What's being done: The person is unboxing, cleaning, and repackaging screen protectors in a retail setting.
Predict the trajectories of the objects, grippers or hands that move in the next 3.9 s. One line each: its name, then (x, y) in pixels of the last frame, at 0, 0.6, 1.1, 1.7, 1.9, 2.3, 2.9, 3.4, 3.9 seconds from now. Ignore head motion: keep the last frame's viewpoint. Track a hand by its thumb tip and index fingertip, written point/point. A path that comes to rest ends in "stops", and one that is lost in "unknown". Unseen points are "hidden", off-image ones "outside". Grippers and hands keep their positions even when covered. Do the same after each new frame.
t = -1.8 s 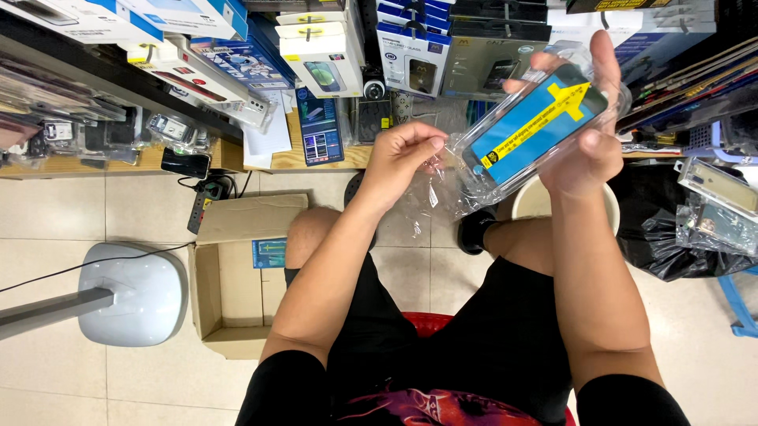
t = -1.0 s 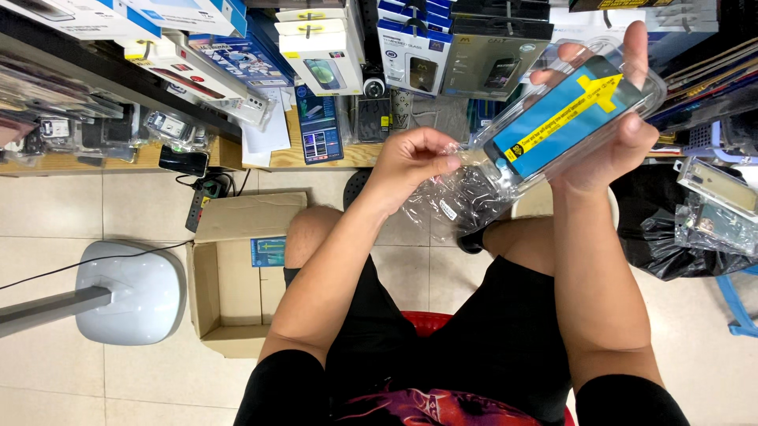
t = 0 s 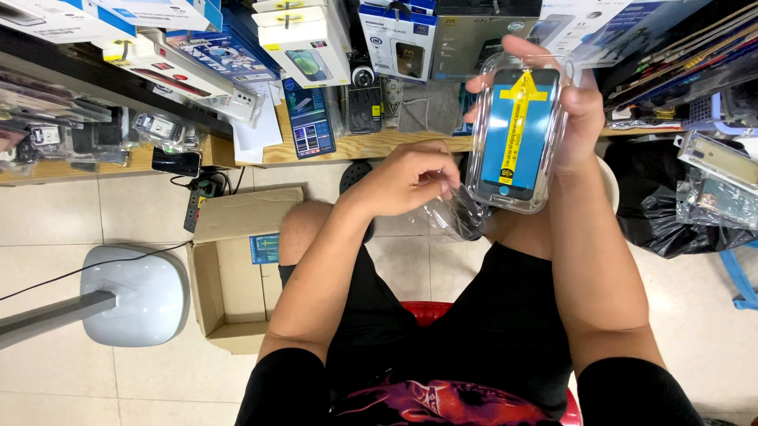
screen protector in clear applicator tray: (520, 130) (510, 135) (504, 120) (433, 155) (432, 165) (434, 166) (399, 122) (391, 100) (393, 99)
clear plastic bag: (450, 215) (447, 240) (451, 223) (431, 158) (431, 162) (434, 166) (400, 122) (392, 96) (396, 99)
left hand: (445, 185)/(453, 191) (461, 200)/(455, 178) (458, 157)/(458, 112) (419, 114)/(412, 85) (418, 116)/(422, 103) (417, 113)/(424, 102) (359, 82)/(363, 72) (339, 88)/(335, 76) (337, 79)/(333, 67)
right hand: (562, 97)/(505, 41) (558, 103)/(497, 44) (555, 107)/(520, 31) (456, 126)/(454, 101) (458, 124)/(453, 115) (459, 115)/(457, 106) (428, 153)/(420, 136) (449, 105)/(445, 102) (465, 90)/(462, 89)

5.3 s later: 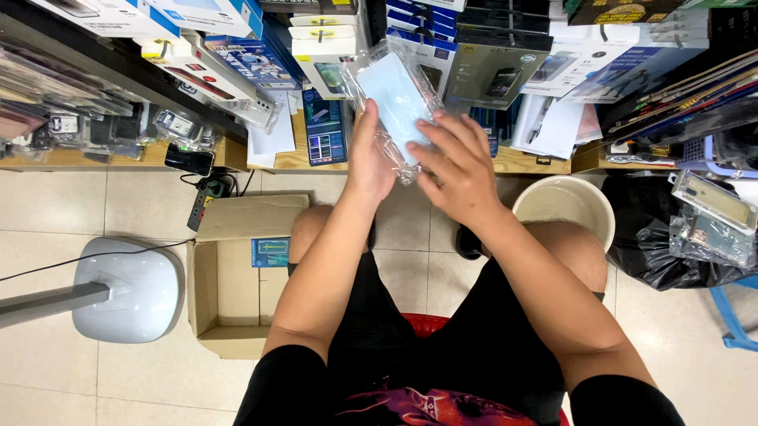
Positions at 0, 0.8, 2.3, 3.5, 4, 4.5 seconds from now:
screen protector in clear applicator tray: (396, 104) (435, 145) (456, 118) (438, 310) (440, 410) (459, 423)
clear plastic bag: (392, 104) (435, 140) (456, 116) (438, 310) (438, 407) (460, 416)
dark blue screen protector box: (323, 128) (323, 128) (324, 125) (377, 256) (401, 409) outside
left hand: (369, 98)/(386, 85) (409, 114)/(413, 119) (339, 157)/(304, 119) (358, 294)/(348, 274) (391, 346)/(339, 297) (378, 359)/(353, 339)
right hand: (418, 162)/(410, 149) (460, 138)/(462, 133) (471, 116)/(480, 119) (465, 307)/(453, 296) (470, 411)/(452, 386) (484, 412)/(470, 397)

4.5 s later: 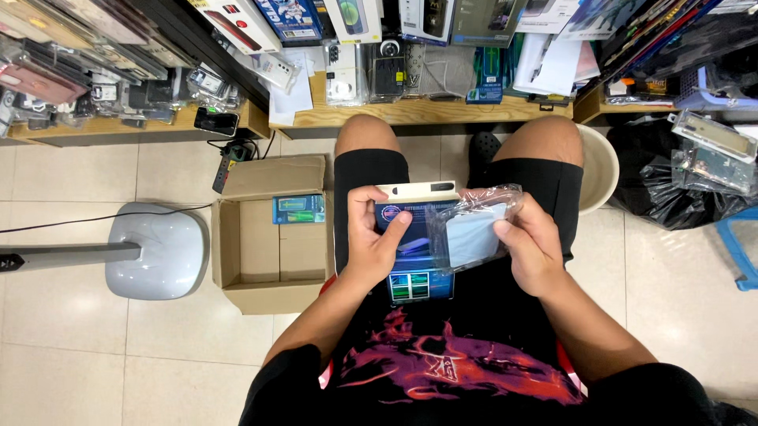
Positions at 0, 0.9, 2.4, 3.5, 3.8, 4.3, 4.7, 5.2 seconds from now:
screen protector in clear applicator tray: (474, 234) (599, 143) (514, 169) (471, 206) (444, 220) hidden hidden hidden
clear plastic bag: (474, 228) (603, 134) (521, 159) (473, 194) (444, 220) hidden hidden hidden
dark blue screen protector box: (417, 243) (448, 258) (456, 249) (454, 251) (443, 241) (450, 243) stops
left hand: (400, 214)/(377, 198) (408, 219)/(397, 219) (434, 212)/(446, 200) (432, 205)/(440, 205) (430, 200)/(438, 199) (423, 214)/(442, 199) (432, 218)/(439, 199) (436, 224)/(440, 212)
right hand: (495, 218)/(483, 213) (637, 158)/(657, 106) (536, 171)/(547, 150) (493, 192)/(509, 162) (464, 211)/(462, 213) (467, 222)/(463, 210) (482, 223)/(519, 211) (482, 234)/(506, 214)

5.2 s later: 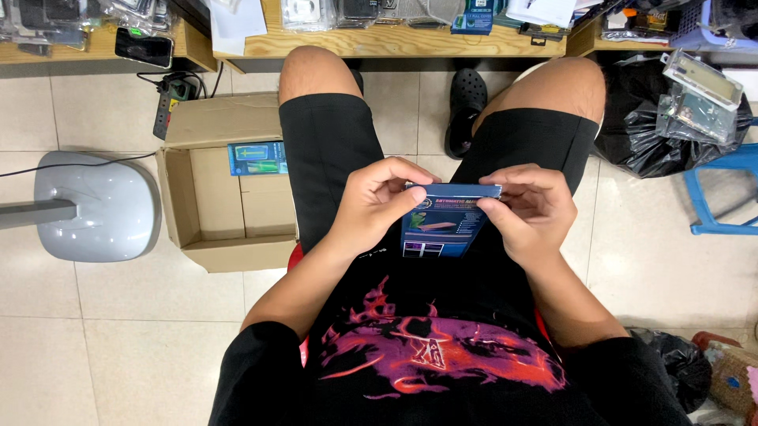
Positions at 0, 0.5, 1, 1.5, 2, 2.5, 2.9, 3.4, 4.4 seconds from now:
dark blue screen protector box: (445, 220) (445, 225) (442, 224) (446, 227) (448, 234) (445, 229) (462, 182) (446, 143) outside
left hand: (428, 194)/(433, 179) (422, 211)/(432, 195) (428, 209)/(428, 200) (437, 215)/(441, 209) (443, 223)/(437, 205) (439, 204)/(435, 188) (436, 183)/(427, 163) (442, 102)/(435, 69) outside
right hand: (479, 203)/(508, 179) (491, 196)/(488, 192) (470, 207)/(478, 202) (469, 210)/(474, 208) (468, 221)/(464, 223) (459, 207)/(447, 203) (468, 185)/(490, 153) (484, 103)/(476, 83) outside

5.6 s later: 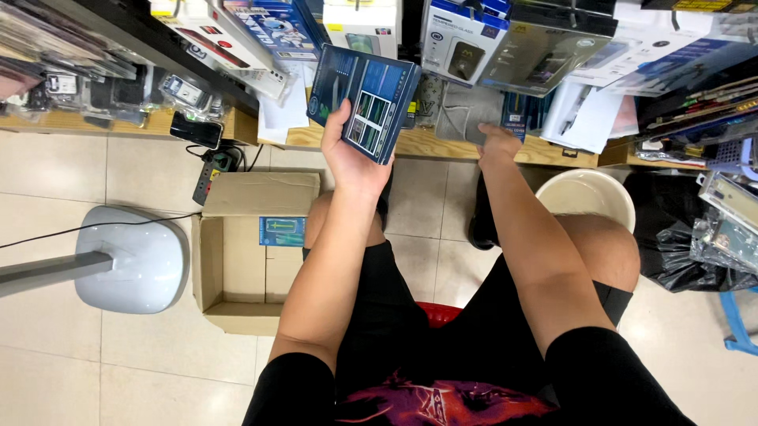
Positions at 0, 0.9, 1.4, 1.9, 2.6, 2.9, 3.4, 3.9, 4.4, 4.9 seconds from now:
dark blue screen protector box: (361, 102) (403, 115) (432, 129) (385, 90) (502, 148) (496, 157) (500, 166) (504, 159) (494, 165) (509, 161)
gray cleaning cloth: (465, 115) (530, 127) (554, 125) (455, 183) (611, 136) (642, 157) (660, 158) (639, 165) (620, 172) (602, 138)
left hand: (348, 93)/(355, 87) (432, 135)/(401, 111) (461, 141)/(433, 109) (396, 117)/(382, 93) (454, 168)/(493, 122) (446, 173)/(497, 133) (453, 169)/(499, 144) (456, 162)/(500, 134) (450, 162)/(497, 139) (461, 165)/(498, 141)
right hand: (471, 124)/(495, 131) (479, 155)/(493, 156) (502, 143)/(516, 145) (439, 186)/(453, 183) (552, 175)/(559, 162) (566, 178)/(562, 137) (580, 178)/(569, 142) (565, 178)/(566, 146) (562, 187)/(545, 155) (599, 135)/(606, 110)

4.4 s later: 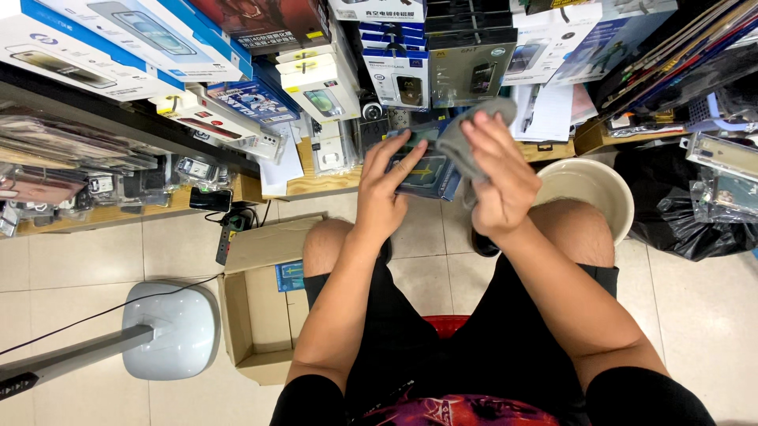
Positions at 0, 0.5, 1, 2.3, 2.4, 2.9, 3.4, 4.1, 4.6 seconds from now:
dark blue screen protector box: (426, 163) (437, 157) (426, 168) (339, 183) (305, 183) (276, 328) (308, 313) (283, 309) (283, 309)
gray cleaning cloth: (474, 137) (500, 119) (428, 145) (479, 140) (477, 139) (503, 169) (466, 196) (436, 172) (448, 188)
left hand: (401, 172)/(423, 142) (411, 173)/(426, 144) (413, 195)/(428, 157) (311, 164)/(314, 129) (282, 174)/(248, 155) (268, 339)/(261, 337) (300, 332)/(298, 335) (266, 258)/(251, 248) (427, 193)/(411, 179)
right hand: (487, 169)/(461, 145) (524, 121)/(524, 99) (424, 194)/(418, 146) (500, 119)/(495, 108) (493, 118)/(489, 107) (504, 147)/(493, 134) (456, 171)/(453, 151) (447, 165)/(448, 155) (486, 187)/(489, 154)

